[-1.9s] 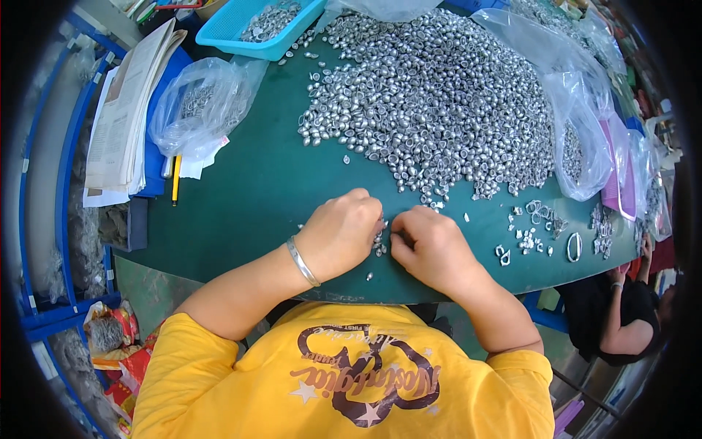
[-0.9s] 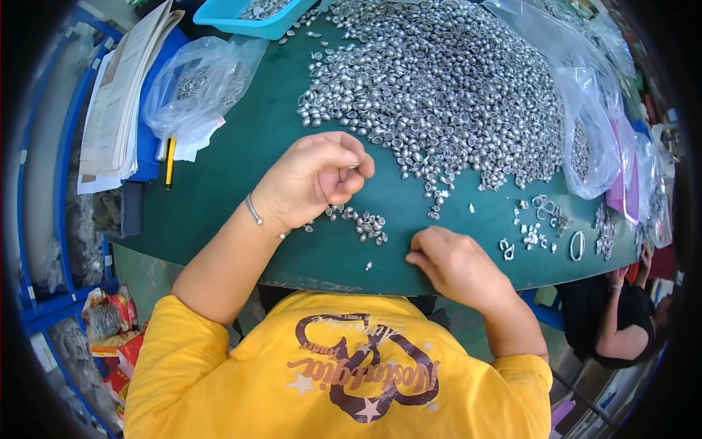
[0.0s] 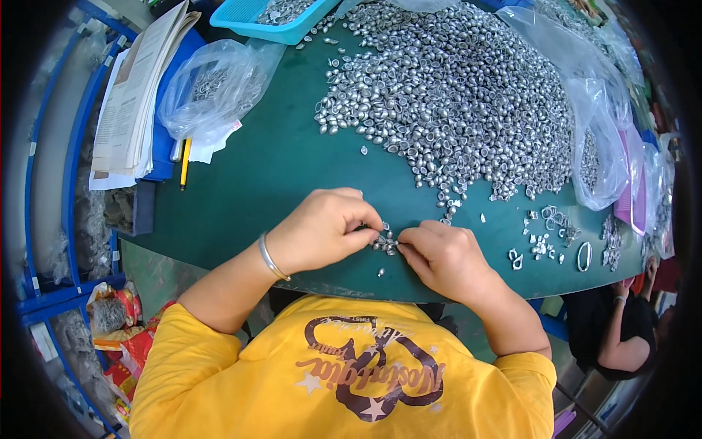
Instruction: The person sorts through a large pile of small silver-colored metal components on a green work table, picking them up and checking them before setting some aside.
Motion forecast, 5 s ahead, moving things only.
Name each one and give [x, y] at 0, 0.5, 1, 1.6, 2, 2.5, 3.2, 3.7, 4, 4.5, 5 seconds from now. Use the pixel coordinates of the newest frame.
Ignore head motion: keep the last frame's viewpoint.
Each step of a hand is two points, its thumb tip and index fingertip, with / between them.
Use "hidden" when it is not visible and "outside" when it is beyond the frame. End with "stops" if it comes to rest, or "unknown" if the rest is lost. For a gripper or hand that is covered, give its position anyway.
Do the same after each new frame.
handful of small silver metal pieces: hidden hidden [321, 224] hidden hidden hidden [336, 210] [324, 235] hidden hidden hidden
handful of small silver metal pieces: hidden hidden hidden hidden hidden hidden [433, 252] hidden hidden hidden [421, 207]
left hand: [370, 234]/[375, 227] [361, 239]/[367, 233] [354, 230]/[353, 228] [367, 243]/[368, 237] [370, 237]/[372, 233] [362, 220]/[366, 217] [365, 224]/[369, 221] [335, 213]/[344, 211] [380, 276]/[377, 266] [307, 236]/[314, 228] [342, 222]/[341, 217]
right hand: [407, 245]/[409, 240] [396, 236]/[394, 228] [410, 214]/[406, 215] [393, 247]/[391, 239] [394, 245]/[397, 241] [399, 241]/[396, 229] [405, 264]/[404, 259] [390, 257]/[389, 246] [406, 228]/[402, 230] [394, 204]/[387, 210] [389, 190]/[387, 193]

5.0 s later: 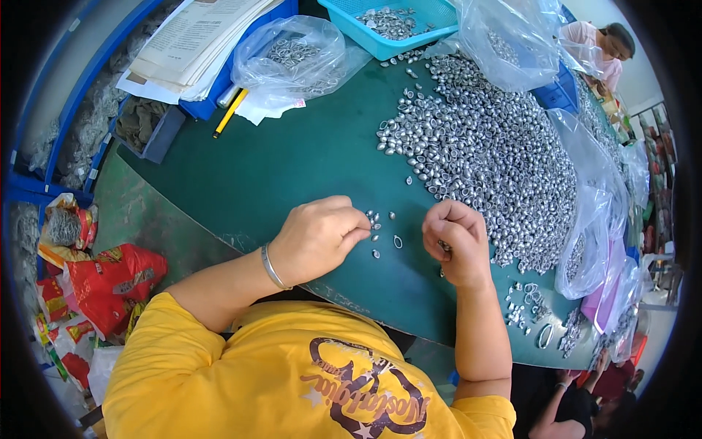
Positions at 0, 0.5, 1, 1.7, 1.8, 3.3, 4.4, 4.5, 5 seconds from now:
handful of small silver metal pieces: hidden hidden hidden [335, 184] [334, 185] hidden [299, 212] [294, 223] [333, 210]
handful of small silver metal pieces: [444, 246] [439, 233] [451, 226] [428, 262] [427, 264] hidden hidden hidden hidden
left hand: [367, 235]/[368, 229] [364, 219]/[366, 214] [374, 214]/[377, 209] [362, 175]/[366, 172] [353, 164]/[361, 162] [339, 233]/[338, 223] [323, 225]/[319, 222] [315, 204]/[316, 207] [349, 216]/[351, 210]
right hand: [423, 222]/[419, 224] [427, 209]/[420, 217] [438, 212]/[433, 212] [404, 255]/[406, 254] [399, 262]/[403, 259] [369, 234]/[365, 224] [357, 232]/[364, 224] [353, 237]/[361, 228] [413, 183]/[415, 181]

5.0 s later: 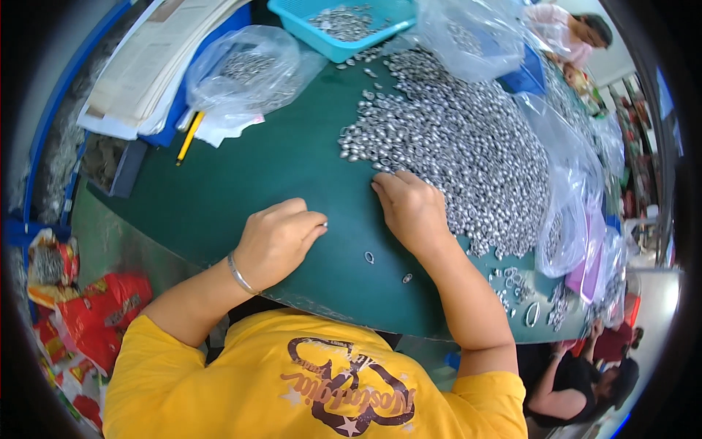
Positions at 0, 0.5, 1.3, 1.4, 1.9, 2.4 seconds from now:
handful of small silver metal pieces: [303, 226] [336, 209] [368, 212] [371, 213] [389, 214] hidden
left hand: [320, 227]/[320, 222] [363, 222]/[358, 225] [400, 231]/[405, 225] [399, 231]/[404, 225] [413, 231]/[414, 225] [416, 238]/[418, 236]
right hand: [380, 186]/[382, 183] [437, 265]/[440, 259] [431, 254]/[434, 250] [433, 255]/[432, 250] [441, 248]/[440, 243] [436, 244]/[437, 236]

